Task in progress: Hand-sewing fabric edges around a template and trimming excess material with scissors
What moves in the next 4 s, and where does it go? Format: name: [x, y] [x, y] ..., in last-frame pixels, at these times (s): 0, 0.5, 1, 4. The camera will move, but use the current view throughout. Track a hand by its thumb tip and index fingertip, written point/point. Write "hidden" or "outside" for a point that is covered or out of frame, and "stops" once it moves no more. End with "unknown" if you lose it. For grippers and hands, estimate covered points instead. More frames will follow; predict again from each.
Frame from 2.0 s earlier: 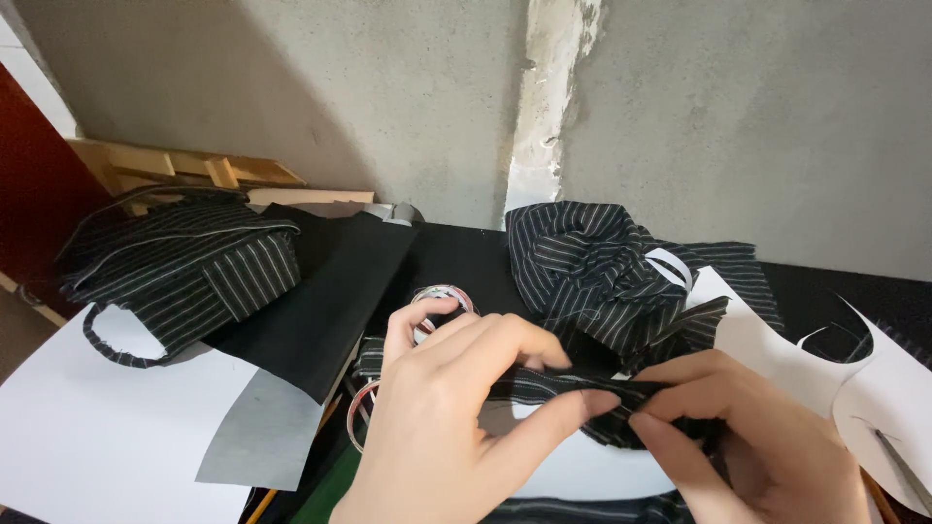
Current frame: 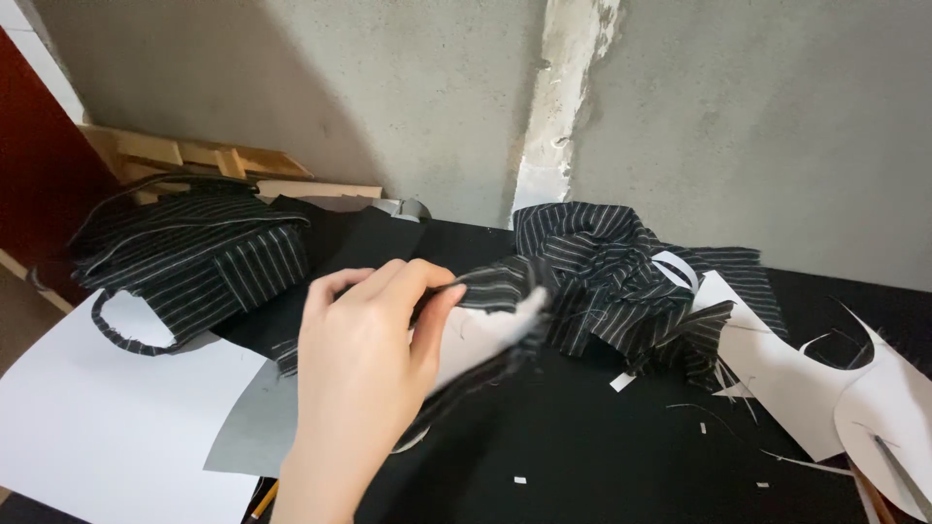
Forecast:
pinstriped fabric piece with white paper template: [459, 335] [570, 477] [542, 488] outside
metal scissors: [906, 476] [906, 476] [906, 476] outside
left hand: [453, 292]/[450, 297] [563, 413]/[555, 423] [536, 430]/[529, 443] [568, 470]/[561, 476]

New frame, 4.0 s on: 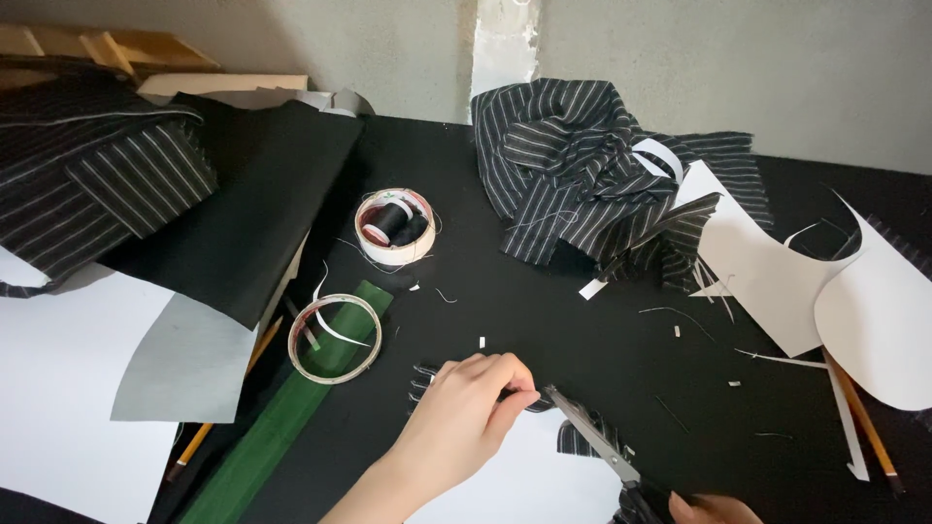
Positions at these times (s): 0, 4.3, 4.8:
pinstriped fabric piece with white paper template: [517, 466] [504, 482] [504, 482]
left hand: [528, 395]/[519, 401] [447, 499]/[450, 426] [325, 434]/[350, 406]

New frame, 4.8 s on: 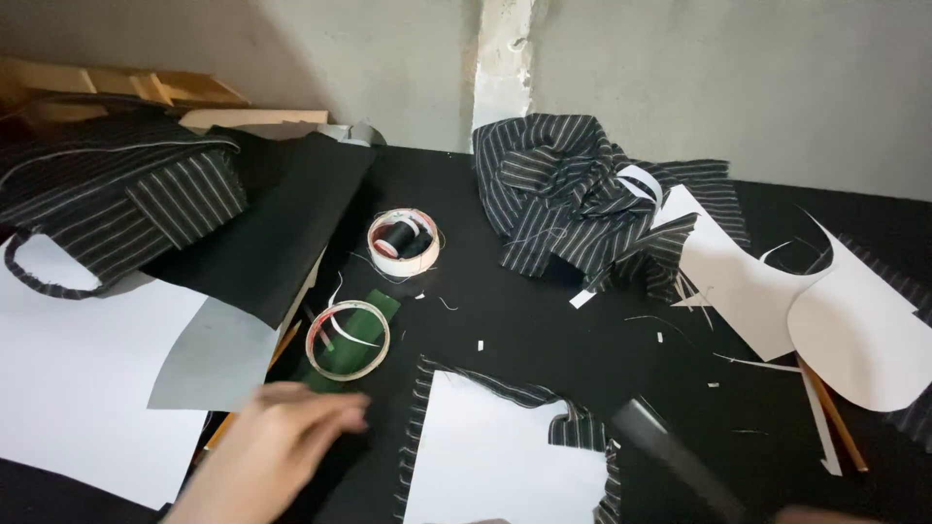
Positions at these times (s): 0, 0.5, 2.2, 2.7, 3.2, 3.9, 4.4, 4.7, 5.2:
pinstriped fabric piece with white paper template: [505, 458] [505, 458] [509, 451] [484, 460] outside [525, 194] [538, 197] [656, 283] [628, 348]
metal scissors: hidden [926, 451] outside stops
left hand: [345, 418]/[367, 396] [452, 383]/[438, 352] [492, 430]/[493, 385] [450, 432]/[452, 413] outside [562, 197]/[558, 257] [527, 256]/[483, 288] [567, 304]/[543, 312] [594, 327]/[618, 268]

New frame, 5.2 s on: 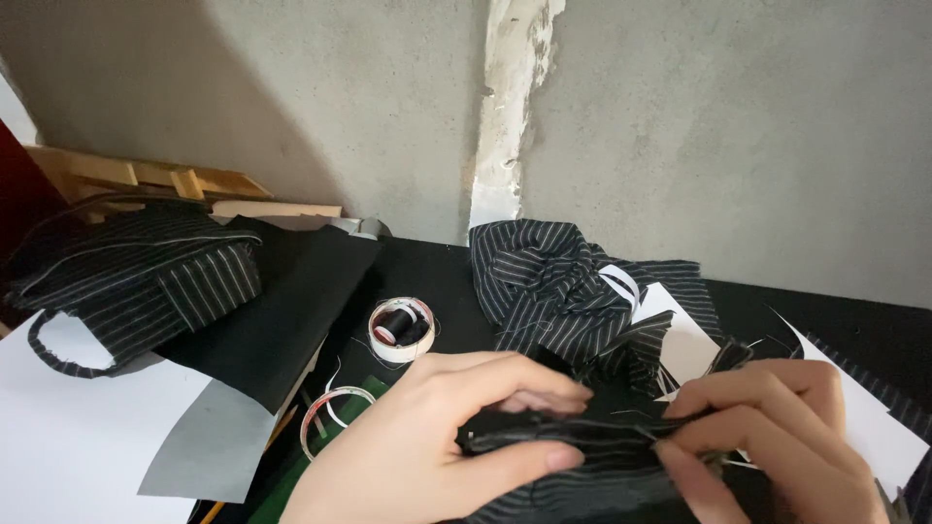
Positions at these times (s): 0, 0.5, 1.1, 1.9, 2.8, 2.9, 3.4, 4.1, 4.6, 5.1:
pinstriped fabric piece with white paper template: [604, 466] [630, 449] [613, 454] [601, 457] [602, 453] [602, 454] [627, 428] [647, 418] [640, 410] [639, 401]
sewing needle with black thread: [645, 434] [687, 397] [612, 407] [617, 411] [615, 418] [616, 417] [613, 407] [620, 426] [613, 416] [603, 403]
left hand: [573, 450]/[593, 396] [591, 410]/[608, 409] [598, 413]/[612, 418] [597, 418]/[603, 417] [603, 419]/[608, 416] [604, 418]/[606, 419] [592, 411]/[598, 405] [570, 422]/[600, 424] [602, 422]/[608, 411] [570, 390]/[583, 393]
right hand: [660, 436]/[669, 469] [698, 398]/[690, 392] [634, 416]/[636, 447] [635, 422]/[643, 458] [637, 430]/[642, 466] [636, 426]/[644, 467] [641, 413]/[637, 427] [638, 432]/[630, 479] [624, 425]/[629, 474] [633, 433]/[642, 497]

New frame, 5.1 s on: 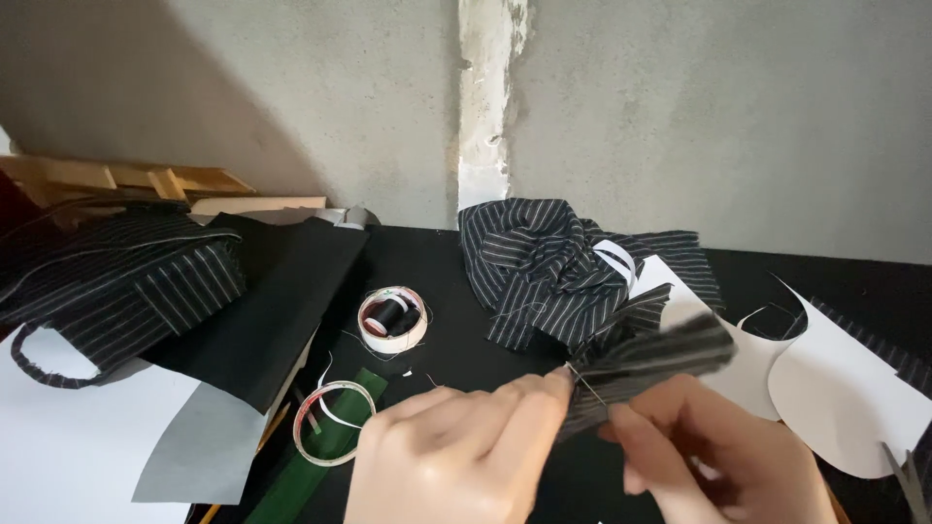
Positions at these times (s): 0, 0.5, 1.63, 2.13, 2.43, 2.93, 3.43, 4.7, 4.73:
pinstriped fabric piece with white paper template: [612, 386] [604, 471] [558, 469] [553, 463] [541, 466] [509, 482] [475, 457] [520, 451] [520, 451]
sewing needle with black thread: [588, 386] [614, 449] hidden hidden hidden hidden hidden [530, 425] [530, 425]
left hand: [539, 378]/[556, 379] [574, 458]/[564, 452] [539, 443]/[556, 421] [532, 438]/[552, 429] [530, 442]/[550, 432] [532, 482]/[537, 465] [464, 411]/[522, 354] [493, 432]/[486, 429] [493, 436]/[485, 431]
right hand: [618, 415]/[630, 478] [614, 408]/[591, 415] unknown

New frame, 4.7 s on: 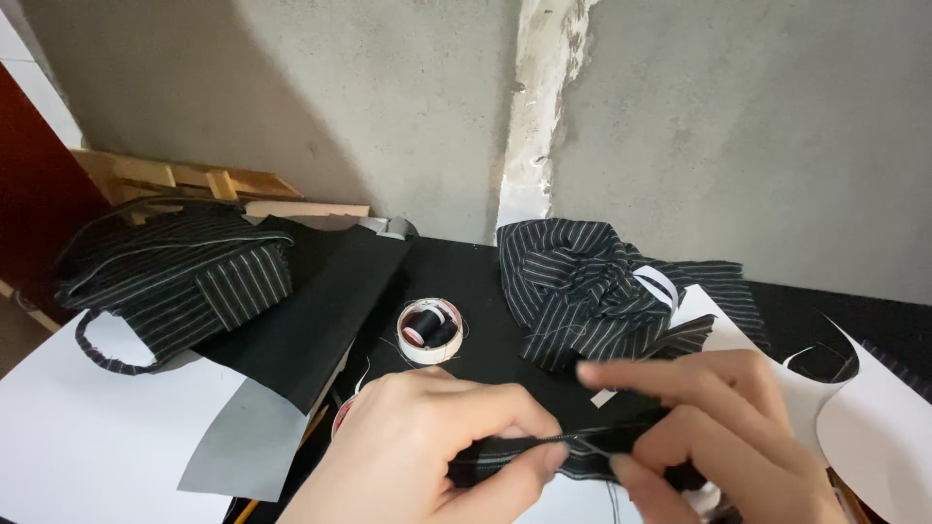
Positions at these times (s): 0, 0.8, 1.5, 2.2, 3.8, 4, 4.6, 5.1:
pinstriped fabric piece with white paper template: [582, 473] [583, 472] [589, 398] [598, 379] [594, 426] [604, 472] [599, 501] [607, 504]
sewing needle with black thread: [591, 447] [609, 447] [579, 395] [587, 385] hidden [841, 325] hidden hidden
left hand: [557, 454]/[546, 449] [551, 452]/[550, 446] [516, 389]/[516, 421] [549, 376]/[559, 393] [523, 375]/[554, 409] [566, 411]/[568, 417] [554, 433]/[558, 446] [608, 454]/[621, 456]
right hand: [626, 435]/[650, 494] [637, 444]/[662, 503] [599, 384]/[603, 426] [606, 393]/[613, 440] [742, 315]/[752, 347] [865, 313]/[873, 320] unknown

